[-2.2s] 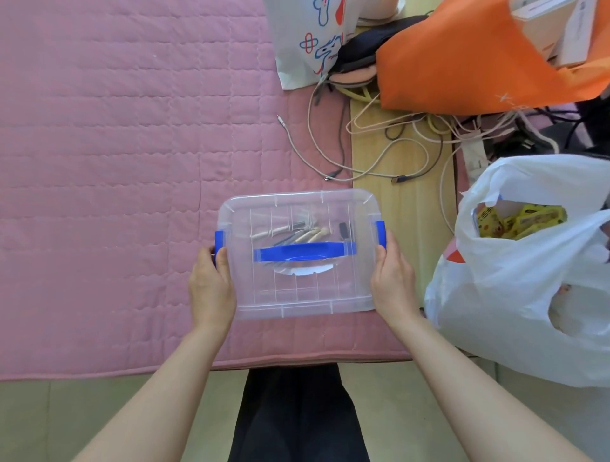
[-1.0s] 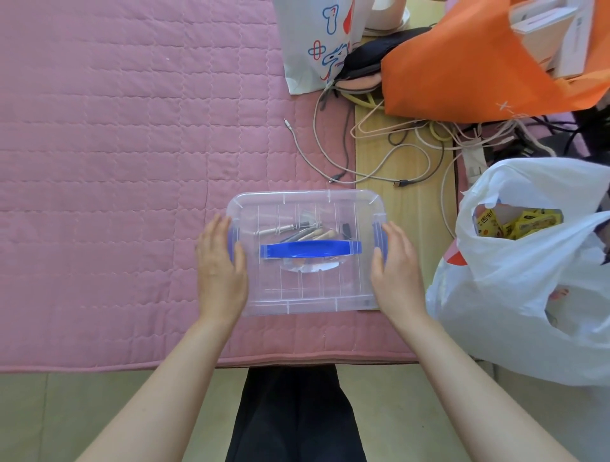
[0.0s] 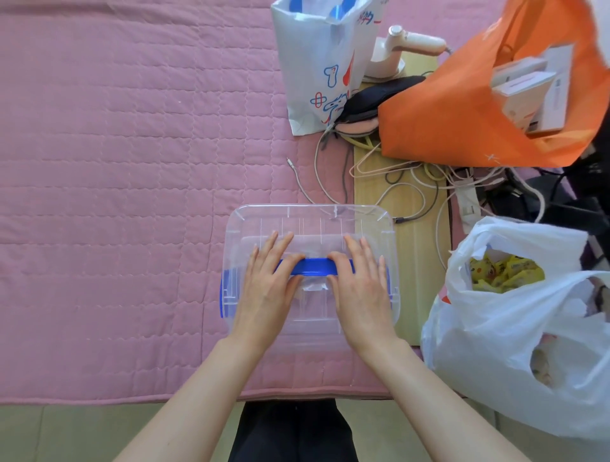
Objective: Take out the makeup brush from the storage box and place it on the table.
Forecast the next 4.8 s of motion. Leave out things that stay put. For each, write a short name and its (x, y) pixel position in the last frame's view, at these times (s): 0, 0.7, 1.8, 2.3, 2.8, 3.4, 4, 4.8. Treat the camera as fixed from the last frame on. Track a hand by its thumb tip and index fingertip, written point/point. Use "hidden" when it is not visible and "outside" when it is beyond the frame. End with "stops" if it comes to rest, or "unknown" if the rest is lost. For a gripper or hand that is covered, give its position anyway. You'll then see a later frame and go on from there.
clear lid with blue handle: (311, 269) (301, 171) (299, 198) stops
left hand: (296, 273)/(301, 257) (288, 176)/(290, 164) (279, 198)/(287, 184) (280, 209)/(286, 194) (283, 280)/(289, 271) (272, 281)/(281, 268) (269, 275)/(276, 267) (276, 273)/(282, 269)
right hand: (333, 282)/(332, 261) (321, 175)/(321, 163) (314, 199)/(315, 180) (317, 214)/(319, 193) (324, 293)/(327, 273) (346, 289)/(337, 266) (342, 279)/(338, 282) (338, 292)/(329, 260)

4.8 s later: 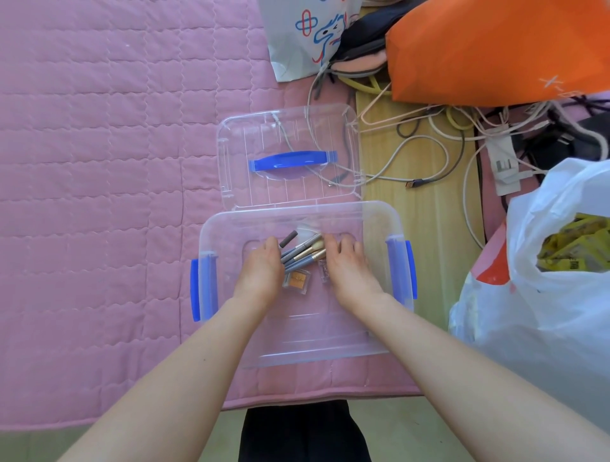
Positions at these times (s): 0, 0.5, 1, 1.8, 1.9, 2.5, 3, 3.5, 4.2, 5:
pair of makeup pencils: (285, 243) (289, 244) (286, 243) (275, 255) (275, 257) (267, 273) (165, 403) hidden hidden hidden
small clear case of orange eyeshadow: (297, 281) (297, 281) (297, 281) (296, 280) (296, 281) (325, 276) (346, 360) hidden hidden hidden
small clear case of pink eyeshadow: (324, 272) (324, 272) hidden hidden hidden (333, 274) (357, 339) hidden hidden hidden
left hand: (267, 258)/(273, 253) (282, 254)/(277, 253) (270, 254)/(270, 253) (271, 264)/(267, 271) (267, 269)/(268, 273) (267, 285)/(269, 294) (213, 384)/(235, 381) unknown
right hand: (345, 277)/(331, 238) (343, 274)/(334, 252) (343, 275)/(338, 252) (292, 284)/(309, 262) (293, 286)/(305, 261) (319, 282)/(323, 267) (329, 360)/(339, 370) unknown

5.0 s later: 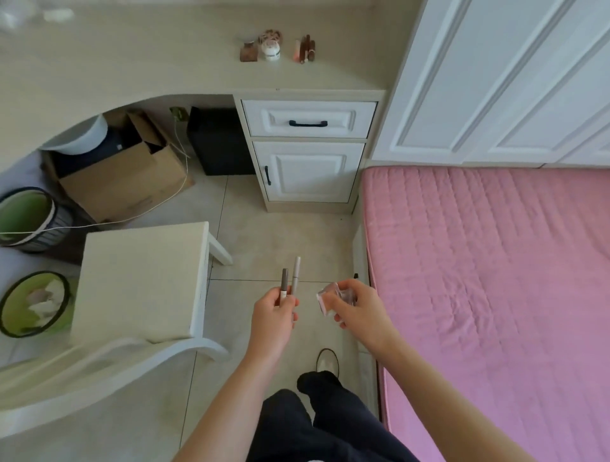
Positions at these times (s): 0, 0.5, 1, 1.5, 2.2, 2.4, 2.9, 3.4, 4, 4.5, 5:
pair of makeup pencils: (290, 284) (293, 187) (276, 96) (298, 51) (314, 35) (316, 31) (315, 34) (314, 36) (315, 36) (315, 37) (336, 45)
small clear case of orange eyeshadow: (329, 299) (327, 198) (309, 104) (326, 58) (335, 42) (334, 43) (327, 48) (322, 49) stops
small clear case of pink eyeshadow: (345, 296) (340, 197) (322, 106) (337, 60) (343, 43) (341, 45) (335, 50) (327, 52) (330, 55) (318, 58) (318, 58)
left hand: (290, 294)/(299, 296) (293, 195)/(299, 197) (278, 99)/(282, 103) (301, 56)/(302, 58) (315, 38)/(314, 42) (318, 35)/(317, 36) (315, 39)/(313, 39) (313, 40)/(312, 42) (314, 39)/(313, 41) (318, 39)/(314, 41) (334, 46)/(334, 49)
right hand: (325, 293)/(327, 289) (324, 193)/(326, 193) (308, 100)/(311, 101) (325, 54)/(326, 58) (333, 38)/(335, 44) (332, 39)/(332, 46) (324, 46)/(328, 50) (322, 48)/(329, 49) (328, 47)/(330, 45) (331, 51)/(332, 42) (345, 45)/(351, 41)

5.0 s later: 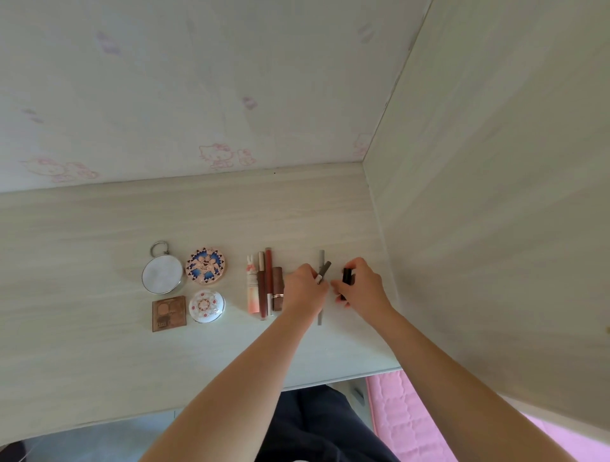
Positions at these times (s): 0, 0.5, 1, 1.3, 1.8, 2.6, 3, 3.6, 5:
pair of makeup pencils: (321, 277) (334, 274) (332, 276) (331, 279) (328, 282) (328, 282) (328, 282) hidden hidden
left hand: (318, 282)/(318, 282) (323, 278)/(324, 276) (322, 281)/(323, 271) (315, 281)/(320, 269) (308, 303)/(312, 285) (327, 415)/(351, 390) outside outside unknown
right hand: (336, 282)/(344, 270) (338, 281)/(347, 278) (341, 278)/(346, 276) (347, 278)/(348, 272) (351, 299)/(351, 282) (355, 460)/(387, 434) outside outside unknown

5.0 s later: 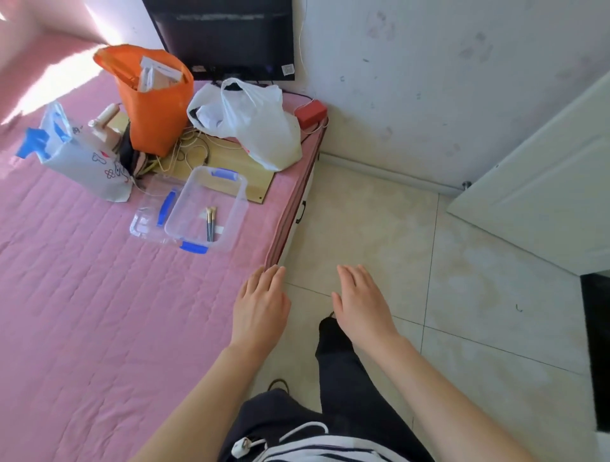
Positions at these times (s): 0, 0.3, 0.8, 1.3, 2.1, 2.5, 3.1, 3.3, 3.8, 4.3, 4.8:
wide and fine makeup brush pair: (213, 225) (213, 225) (213, 225) (213, 225) (213, 225) (213, 225) (218, 221) (222, 213) (221, 216) (222, 211) (224, 209)
left hand: (277, 295)/(278, 274) (305, 255)/(299, 237) (265, 219)/(255, 208) (212, 202)/(204, 196) (198, 217)/(200, 221) (202, 230)/(202, 228) (205, 229)/(206, 231) (207, 227)/(206, 230) (207, 229)/(207, 232) (207, 227)/(206, 230) (213, 225)/(212, 230)
right hand: (335, 291)/(342, 262) (348, 231)/(348, 206) (305, 181)/(300, 163) (246, 167)/(241, 156) (212, 194)/(215, 195) (212, 210)/(217, 213) (213, 216)/(221, 213) (214, 208)/(222, 207) (215, 212)/(221, 212) (216, 207)/(218, 207) (220, 206)/(223, 208)

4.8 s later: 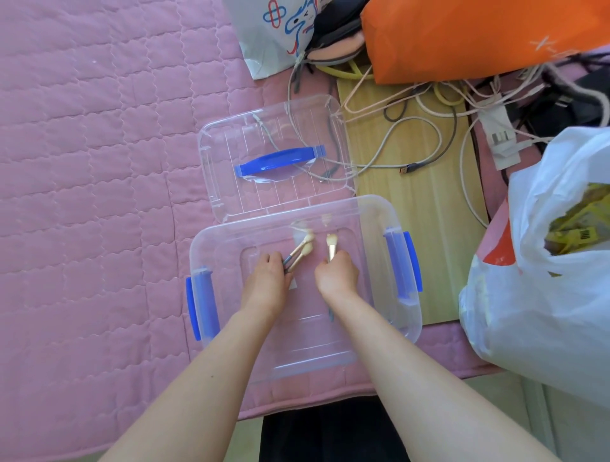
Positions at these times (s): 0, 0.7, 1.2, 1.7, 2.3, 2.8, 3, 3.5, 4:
bunch of slim gray-handled makeup brushes: (293, 259) (254, 295) outside hidden hidden hidden hidden hidden hidden
wide and fine makeup brush pair: (332, 261) (334, 289) outside outside hidden hidden hidden hidden hidden
left hand: (288, 269)/(279, 269) (259, 316)/(269, 332) outside unknown
right hand: (330, 264)/(331, 261) (345, 315)/(322, 301) outside unknown

